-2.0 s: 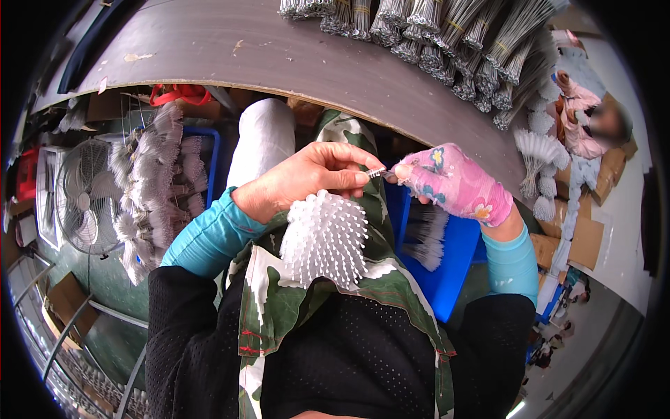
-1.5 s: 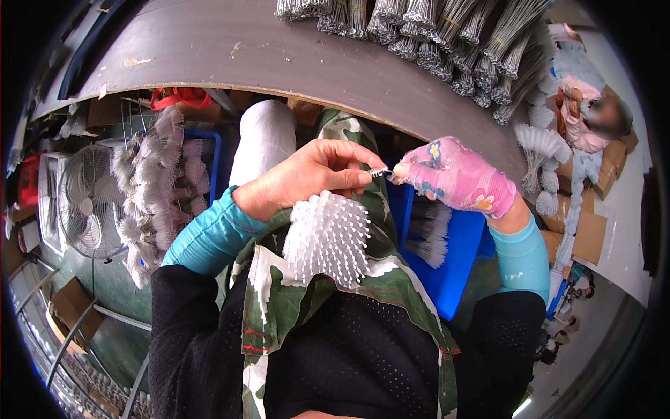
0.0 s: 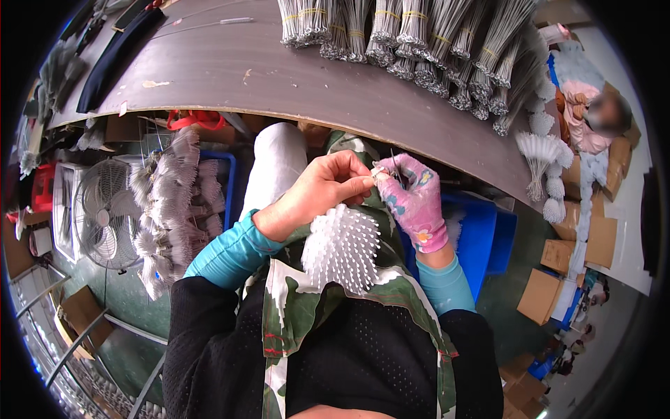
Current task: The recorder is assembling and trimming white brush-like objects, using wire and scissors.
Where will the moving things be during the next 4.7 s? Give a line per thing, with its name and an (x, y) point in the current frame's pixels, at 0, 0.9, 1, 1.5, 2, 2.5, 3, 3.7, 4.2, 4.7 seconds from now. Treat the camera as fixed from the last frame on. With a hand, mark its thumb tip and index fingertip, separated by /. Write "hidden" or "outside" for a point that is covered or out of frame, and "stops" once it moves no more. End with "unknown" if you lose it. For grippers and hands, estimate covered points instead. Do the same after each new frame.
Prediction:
bundle of white-tipped wire brushes: (341, 247) (343, 248) (342, 249) (342, 251) (342, 252) (343, 252) (343, 253) (344, 250) (345, 242) (340, 191)
small blue-handled snips: (396, 168) (402, 189) (401, 189) (401, 189) (399, 193) (405, 197) (403, 203) (404, 191) (403, 180) (391, 161)
left hand: (370, 180)/(366, 182) (375, 183)/(385, 182) (375, 185)/(386, 182) (376, 190)/(388, 182) (377, 194)/(387, 188) (381, 201)/(388, 199) (381, 204)/(388, 203) (379, 194)/(390, 188) (375, 183)/(385, 181) (340, 215)/(345, 177)
right hand: (381, 178)/(379, 175) (409, 177)/(396, 197) (407, 179)/(398, 198) (406, 180)/(406, 203) (403, 184)/(409, 204) (406, 188)/(423, 205) (405, 196)/(423, 209) (407, 185)/(413, 204) (411, 171)/(412, 195) (373, 162)/(351, 145)

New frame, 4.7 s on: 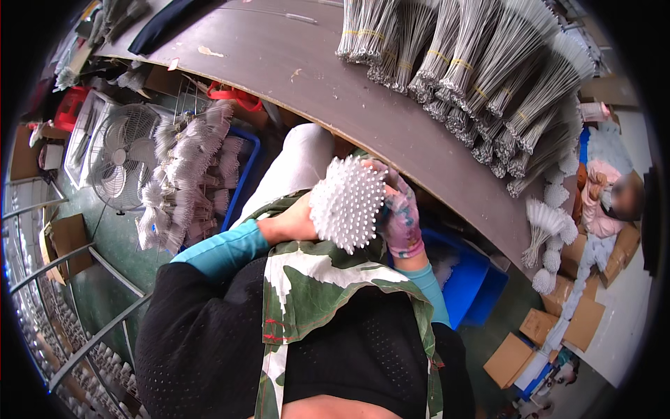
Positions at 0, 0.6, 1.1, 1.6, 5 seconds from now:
bundle of white-tipped wire brushes: (348, 203) (358, 166) (368, 155) (357, 149) (357, 151)
small blue-handled snips: (401, 191) (395, 170) hidden hidden hidden
left hand: (341, 225)/(356, 192) (349, 205)/(370, 171) (357, 188)/(366, 170) (342, 187)/(350, 145) unknown
right hand: (385, 187)/(370, 165) (399, 141)/(382, 143) (377, 122)/(377, 123) unknown

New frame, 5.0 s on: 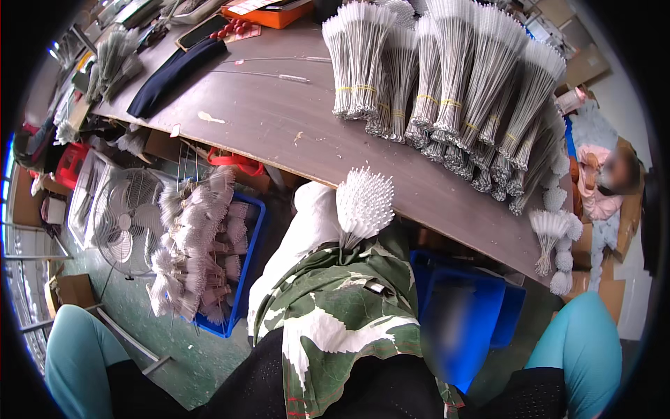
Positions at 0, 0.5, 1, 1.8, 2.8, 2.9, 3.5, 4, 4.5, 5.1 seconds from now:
bundle of white-tipped wire brushes: (363, 206) (363, 206) (363, 206) (367, 227) (368, 224) (369, 224) (367, 232) (362, 227) (360, 225) (355, 224)
small blue-handled snips: hidden hidden (403, 181) (359, 191) hidden hidden (305, 64) (299, 51) (421, 197) (421, 206)
single thin wire brush: hidden hidden hidden hidden (292, 61) (274, 74) stops

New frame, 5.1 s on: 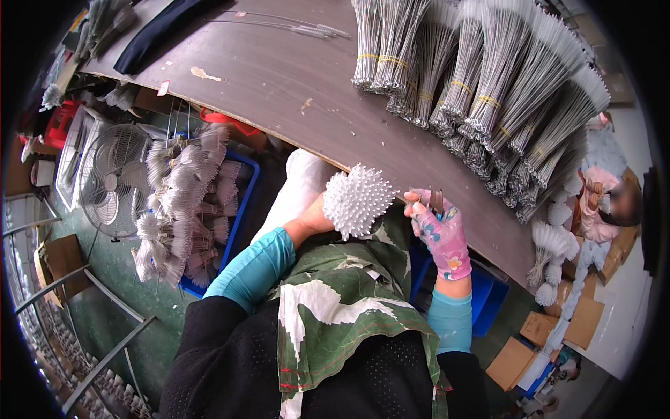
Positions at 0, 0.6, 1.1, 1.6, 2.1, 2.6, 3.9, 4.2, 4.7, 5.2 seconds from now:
bundle of white-tipped wire brushes: (358, 201) (354, 195) (360, 194) (364, 202) (370, 204) stops
small blue-handled snips: (435, 202) (406, 173) (405, 181) (439, 191) (400, 225) (391, 223) hidden hidden hidden (390, 235)
left hand: (357, 207)/(366, 187) (356, 229)/(370, 194) (356, 229)/(367, 202) (362, 222)/(372, 199) (364, 218)/(373, 202) (365, 218)/(374, 203) (363, 217)/(370, 206) stops
right hand: (417, 204)/(410, 196) (387, 182)/(385, 178) (395, 176)/(396, 172) (434, 190)/(421, 185) (398, 219)/(410, 231) (392, 221)/(415, 224) (380, 214)/(404, 215) (383, 213)/(407, 219) (382, 213)/(405, 217) (390, 233)/(409, 244)

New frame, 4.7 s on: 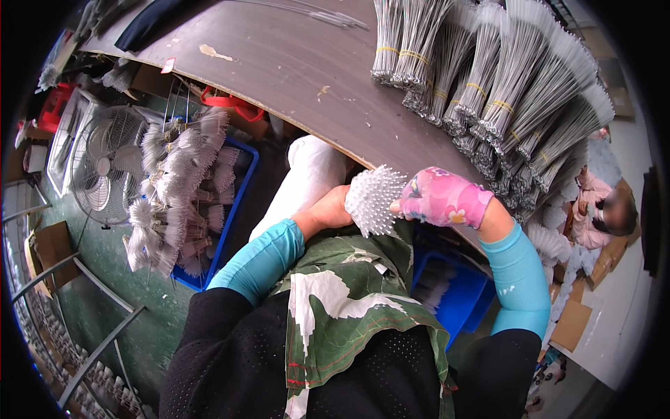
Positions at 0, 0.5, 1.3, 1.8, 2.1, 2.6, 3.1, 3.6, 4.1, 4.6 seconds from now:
bundle of white-tipped wire brushes: (376, 200) (376, 200) (376, 199) (376, 199) (376, 198) (377, 199) (368, 198) (370, 196) (375, 198) (364, 179)
small blue-handled snips: hidden (401, 229) (399, 228) (399, 228) (399, 226) (398, 220) (396, 213) (394, 205) (472, 138) (588, 223)
single thin wire brush: hidden hidden hidden hidden hidden hidden hidden hidden (407, 152) (351, 43)
left hand: (368, 211)/(375, 199) (367, 211)/(375, 200) (368, 210)/(374, 199) (367, 210)/(373, 199) (367, 210)/(374, 199) (367, 211)/(372, 200) (366, 212)/(373, 199) (367, 217)/(376, 199) (366, 216)/(373, 199) (360, 211)/(365, 184)
right hand: (395, 207)/(416, 212) (402, 228)/(419, 239) (403, 229)/(422, 232) (405, 230)/(422, 233) (404, 226)/(422, 229) (407, 223)/(419, 222) (387, 202)/(384, 189) (393, 199)/(398, 184) (454, 125)/(443, 106) (626, 214)/(622, 211)

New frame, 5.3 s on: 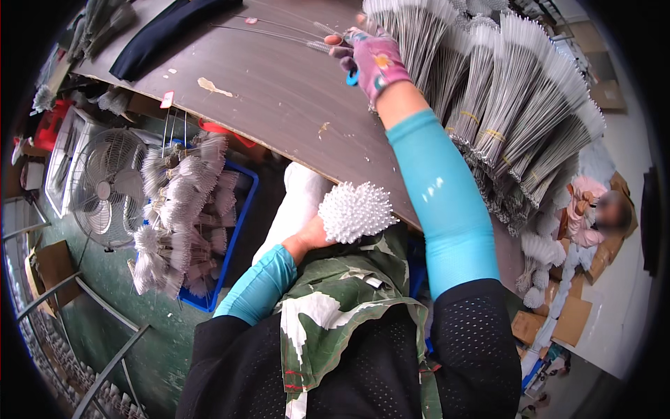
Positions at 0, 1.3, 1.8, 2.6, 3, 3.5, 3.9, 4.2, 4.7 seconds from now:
bundle of white-tipped wire brushes: (356, 213) (357, 203) (359, 201) (371, 210) (368, 206) (377, 213) (361, 214) (356, 215) (355, 215)
small blue-handled snips: (353, 69) (416, 226) (508, 233) (382, 84) (421, 226) (405, 238) (393, 246) (399, 240) (405, 253)
single thin wire brush: hidden (391, 220) (473, 216) (325, 37) (325, 37) (325, 37) (325, 37) (325, 37) hidden
left hand: (357, 226)/(364, 200) (364, 244)/(365, 219) (361, 242)/(367, 220) (362, 240)/(375, 213) (363, 244)/(373, 214) (373, 242)/(367, 203) (369, 224)/(370, 199) (362, 220)/(365, 199) (362, 218)/(366, 199)
right hand: (353, 31)/(350, 24) (397, 227)/(393, 219) (554, 232)/(542, 221) (385, 51)/(373, 47) (405, 245)/(407, 190) (377, 238)/(408, 209) (364, 256)/(393, 221) (390, 246)/(403, 217) (415, 241)/(402, 254)

